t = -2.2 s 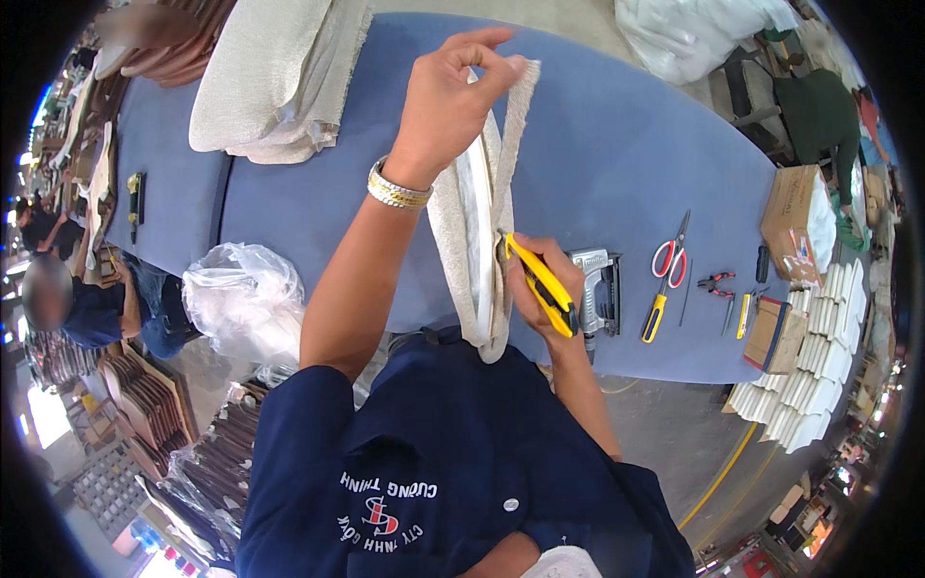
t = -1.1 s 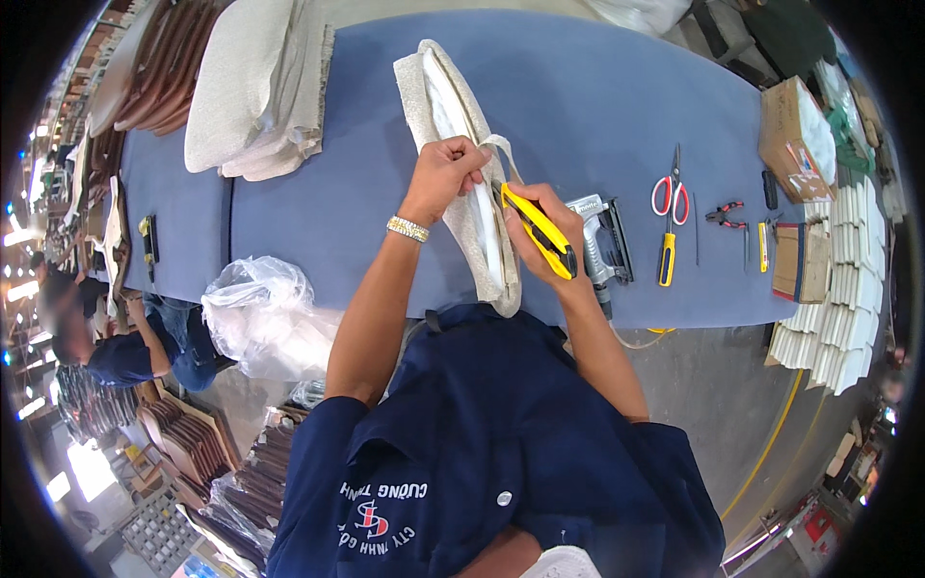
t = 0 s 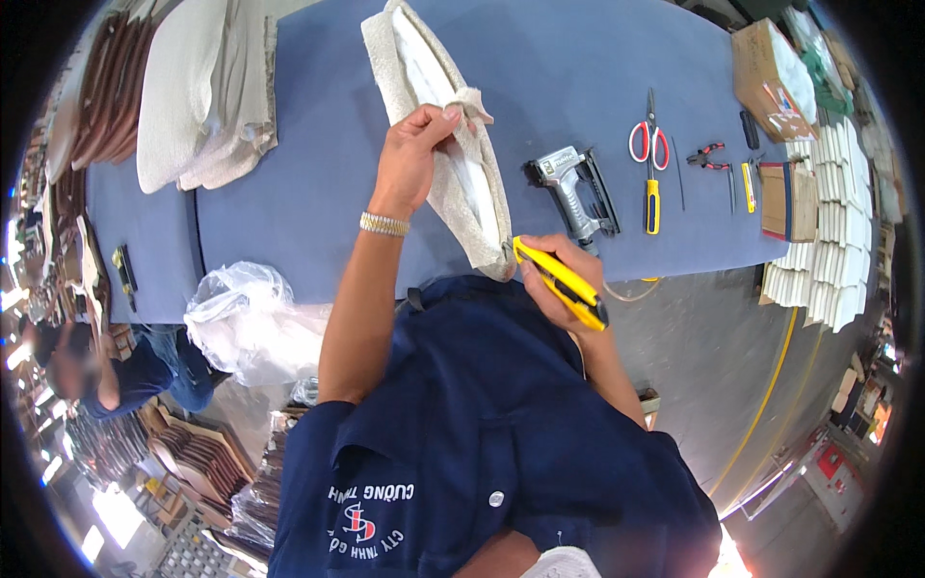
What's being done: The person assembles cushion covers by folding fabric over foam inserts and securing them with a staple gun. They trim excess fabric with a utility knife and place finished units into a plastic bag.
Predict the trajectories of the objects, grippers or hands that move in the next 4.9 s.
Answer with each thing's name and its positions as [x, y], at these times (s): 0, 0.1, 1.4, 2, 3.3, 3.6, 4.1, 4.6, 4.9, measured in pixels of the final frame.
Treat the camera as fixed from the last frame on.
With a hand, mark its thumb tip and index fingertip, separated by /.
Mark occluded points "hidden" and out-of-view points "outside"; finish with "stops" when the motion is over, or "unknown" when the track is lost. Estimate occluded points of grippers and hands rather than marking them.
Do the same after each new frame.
beige fabric-covered cushion: [441, 144] [441, 142] [427, 145] [437, 145] [388, 169] [388, 169] [388, 169] [387, 162] [386, 176]
yellow and black utility knife: [561, 283] [568, 271] [519, 219] [549, 286] [637, 184] [646, 171] stops
beige fabric strip: [470, 104] [472, 108] [458, 126] [464, 102] [352, 168] [365, 170] [372, 188] [362, 171] [323, 221]
left hand: [455, 110]/[460, 124] [455, 115]/[462, 128] [431, 110]/[438, 125] [438, 91]/[447, 104] [365, 189]/[369, 200] [398, 184]/[393, 195] [406, 202]/[401, 206] [391, 175]/[390, 177] [326, 268]/[314, 254]
right hand: [525, 265]/[526, 242] [532, 252]/[533, 229] [486, 199]/[488, 174] [512, 264]/[518, 243] [619, 129]/[632, 132] [434, 53]/[443, 53] [385, 43]/[396, 12] [426, 150]/[437, 137] [411, 148]/[421, 130]

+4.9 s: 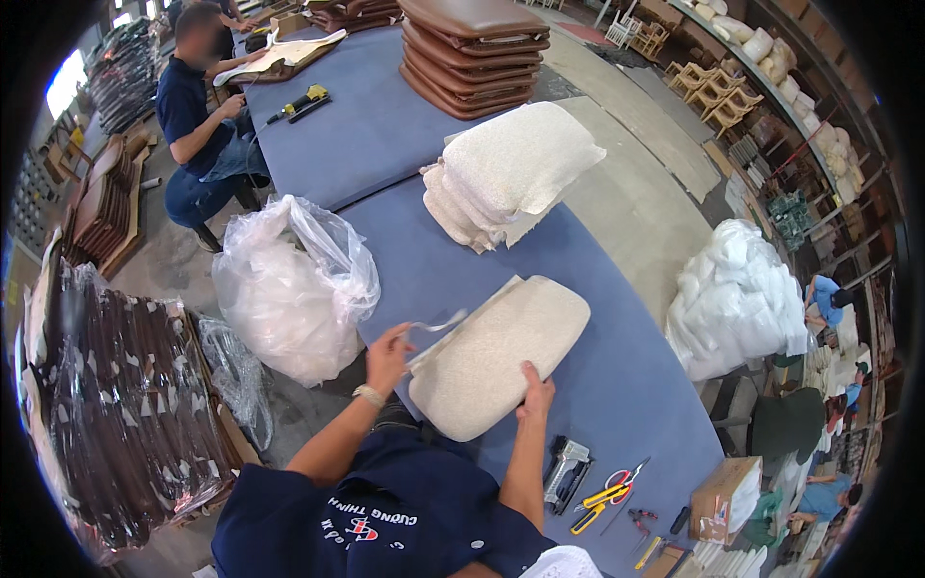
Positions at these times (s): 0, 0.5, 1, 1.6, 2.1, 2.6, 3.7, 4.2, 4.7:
beige fabric-covered cushion: [500, 357] [562, 364] [496, 383] [506, 382] [689, 413] [704, 430] [684, 448] stops
beige fabric strip: [438, 324] [457, 359] hidden hidden hidden [479, 388] [559, 563] hidden hidden
left hand: [400, 342]/[406, 326] [452, 328]/[469, 336] [435, 378]/[439, 383] [456, 357]/[462, 372] [634, 416]/[636, 404] [495, 420]/[489, 421] [554, 532]/[563, 534] [487, 514]/[496, 515] [409, 439]/[416, 428]
right hand: [528, 362]/[536, 358] [572, 394]/[593, 380] [504, 434]/[503, 432] [496, 439]/[518, 439] [628, 499]/[635, 492] [672, 479]/[670, 475] [567, 555]/[570, 550] [369, 556]/[375, 557] [502, 577]/outside

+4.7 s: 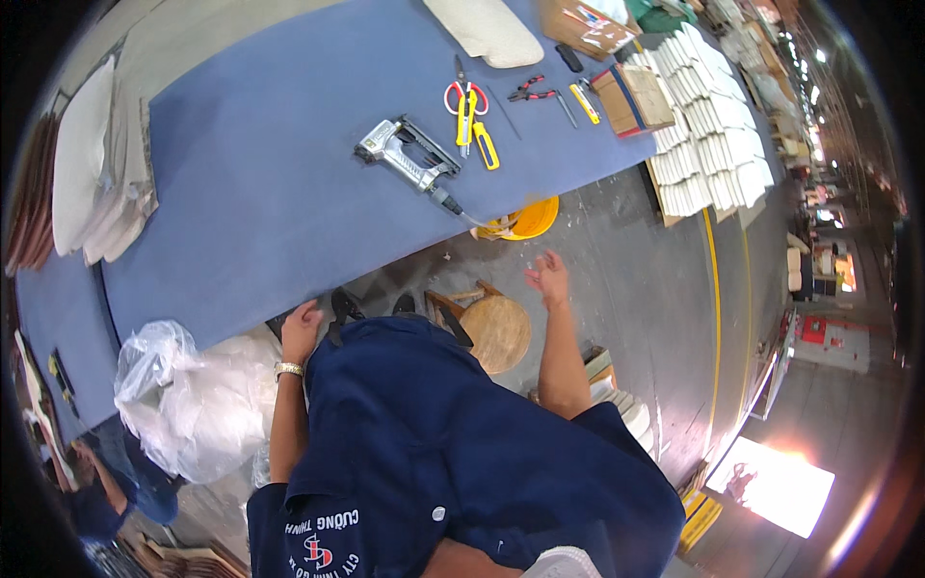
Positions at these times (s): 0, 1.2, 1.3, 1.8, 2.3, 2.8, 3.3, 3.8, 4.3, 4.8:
beige fabric-covered cushion: [84, 156] [84, 156] [84, 156] [84, 156] [84, 156] [84, 156] [84, 156] [84, 156] [97, 99] [226, 93]
beige fabric strip: hidden [499, 234] [499, 234] [519, 221] hidden hidden hidden hidden hidden hidden
left hand: [322, 315]/[316, 304] [533, 183]/[545, 165] [542, 182]/[555, 163] [539, 185]/[550, 164] [536, 186]/[549, 164] [541, 187]/[554, 168] [483, 237]/[486, 218] [97, 257]/[72, 241] unknown
right hand: [531, 261]/[542, 253] [464, 297]/[461, 295] [487, 254]/[486, 257] [504, 213]/[496, 219] [480, 205]/[483, 205] [470, 297]/[469, 296] [454, 321]/[452, 322] [429, 168]/[433, 161] [396, 199]/[399, 195] [380, 97]/[369, 88]

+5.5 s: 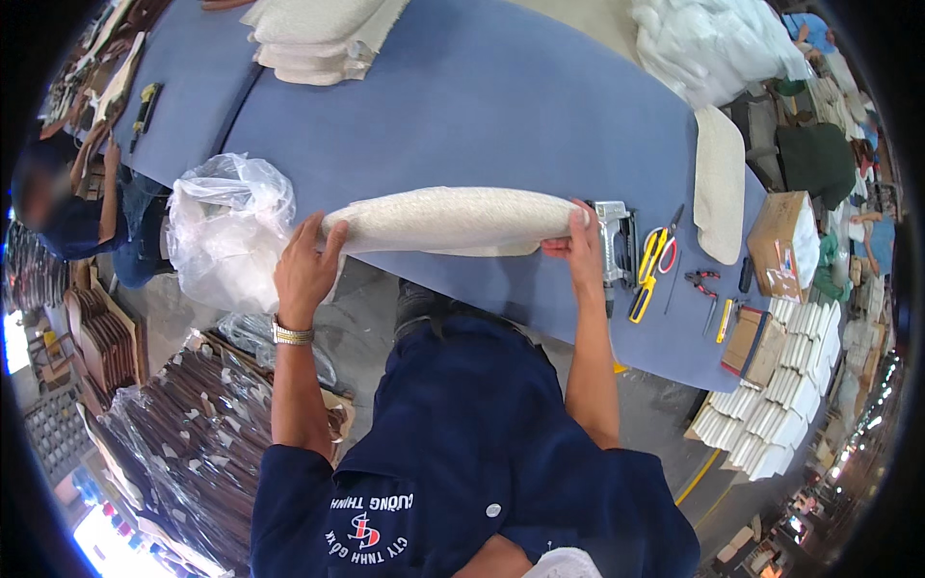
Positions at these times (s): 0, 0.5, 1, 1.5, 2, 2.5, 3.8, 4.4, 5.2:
beige fabric-covered cushion: [455, 221] [450, 217] [460, 230] [556, 187] [550, 212] [570, 216] [466, 150] [474, 157] [479, 149]
left hand: [343, 227]/[319, 215] [514, 236]/[490, 191] [530, 224]/[495, 190] [562, 226]/[555, 147] [618, 228]/[608, 184] [587, 220]/[569, 170] outside/[499, 13] outside/[488, 20] [475, 38]/[506, 25]
right hand: [580, 208]/[567, 203] [527, 219]/[556, 196] [540, 157]/[533, 188] [635, 180]/[633, 141] [629, 236]/[630, 204] [670, 172]/[651, 161] [496, 186]/[521, 115] [514, 111]/[521, 94] [522, 100]/[537, 86]

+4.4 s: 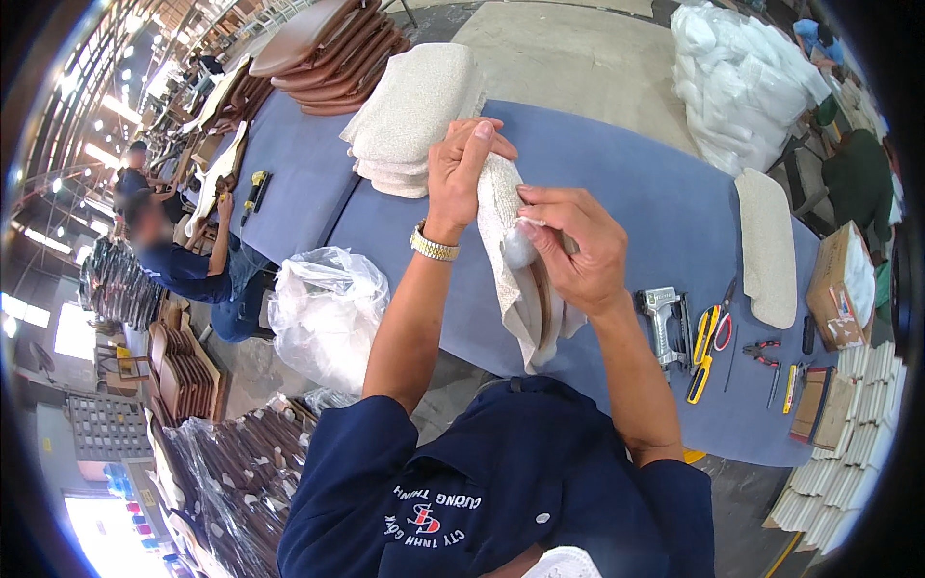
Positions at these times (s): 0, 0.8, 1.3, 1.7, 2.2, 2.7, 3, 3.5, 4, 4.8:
beige fabric-covered cushion: [520, 260] [520, 258] [558, 262] [546, 358] [562, 381] [568, 382] [570, 384] [578, 383] [575, 367] [550, 379]
wad of white stuffing: [517, 249] [525, 245] [586, 185] [611, 281] [638, 316] [654, 313] [653, 312] [656, 336] [628, 344] [598, 366]
left hand: [480, 123]/[510, 152] [500, 170]/[529, 151] [532, 314]/[520, 266] [566, 352]/[554, 314] [623, 300]/[607, 313] [637, 319]/[624, 319] [633, 308]/[620, 318] [684, 299]/[667, 320] [671, 281]/[659, 307] [634, 340]/[648, 299]
right hand: [525, 223]/[525, 211] [526, 215]/[534, 203] [609, 161]/[615, 166] [631, 267]/[632, 273] [635, 322]/[650, 303] [667, 300]/[660, 293] [653, 316]/[652, 303] [641, 330]/[647, 324] [633, 346]/[641, 345] [584, 365]/[597, 366]

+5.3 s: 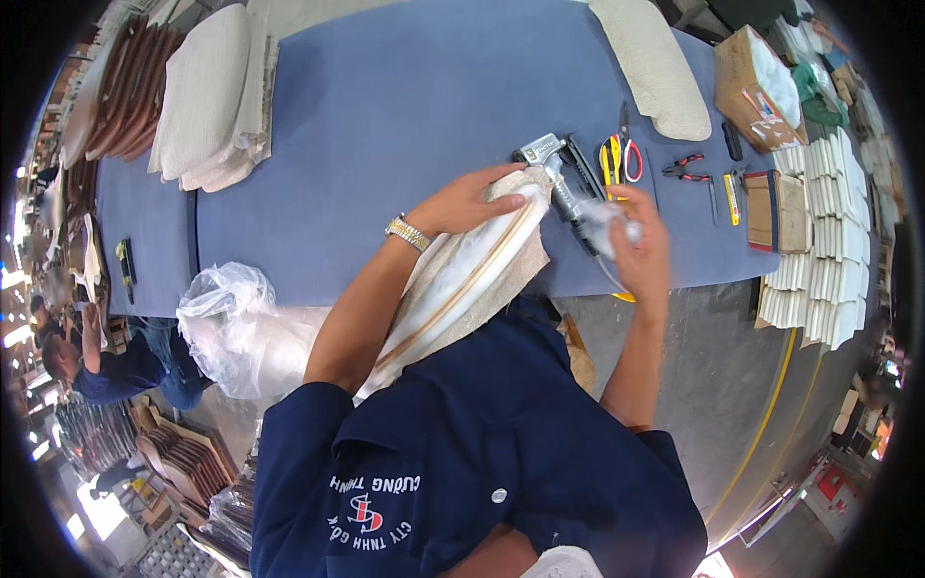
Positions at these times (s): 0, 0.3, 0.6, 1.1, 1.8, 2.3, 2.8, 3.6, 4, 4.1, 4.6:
beige fabric-covered cushion: [462, 275] [451, 279] [423, 297] [404, 276] [406, 282] [406, 282] [428, 297] [434, 320] [439, 312] [441, 306] [449, 288]
wad of white stuffing: [604, 221] [533, 210] [469, 240] [359, 345] [386, 324] [397, 328] [567, 267] [529, 250] [584, 211] [632, 184] [511, 208]
left hand: [523, 200]/[526, 165] [493, 205]/[498, 182] [372, 324]/[373, 303] [331, 312]/[349, 315] [343, 309]/[359, 303] [352, 318]/[365, 309] [370, 329]/[380, 317] [398, 348]/[408, 345] [388, 341]/[398, 337] [383, 336]/[393, 335] [372, 333]/[383, 332]
right hand: [603, 218]/[600, 202] [515, 210]/[519, 188] [457, 237]/[449, 226] [351, 365]/[337, 342] [363, 324]/[377, 323] [388, 328]/[387, 312] [546, 256]/[556, 231] [508, 250]/[529, 222] [594, 207]/[607, 199] [644, 194]/[656, 186] [484, 222]/[494, 196]

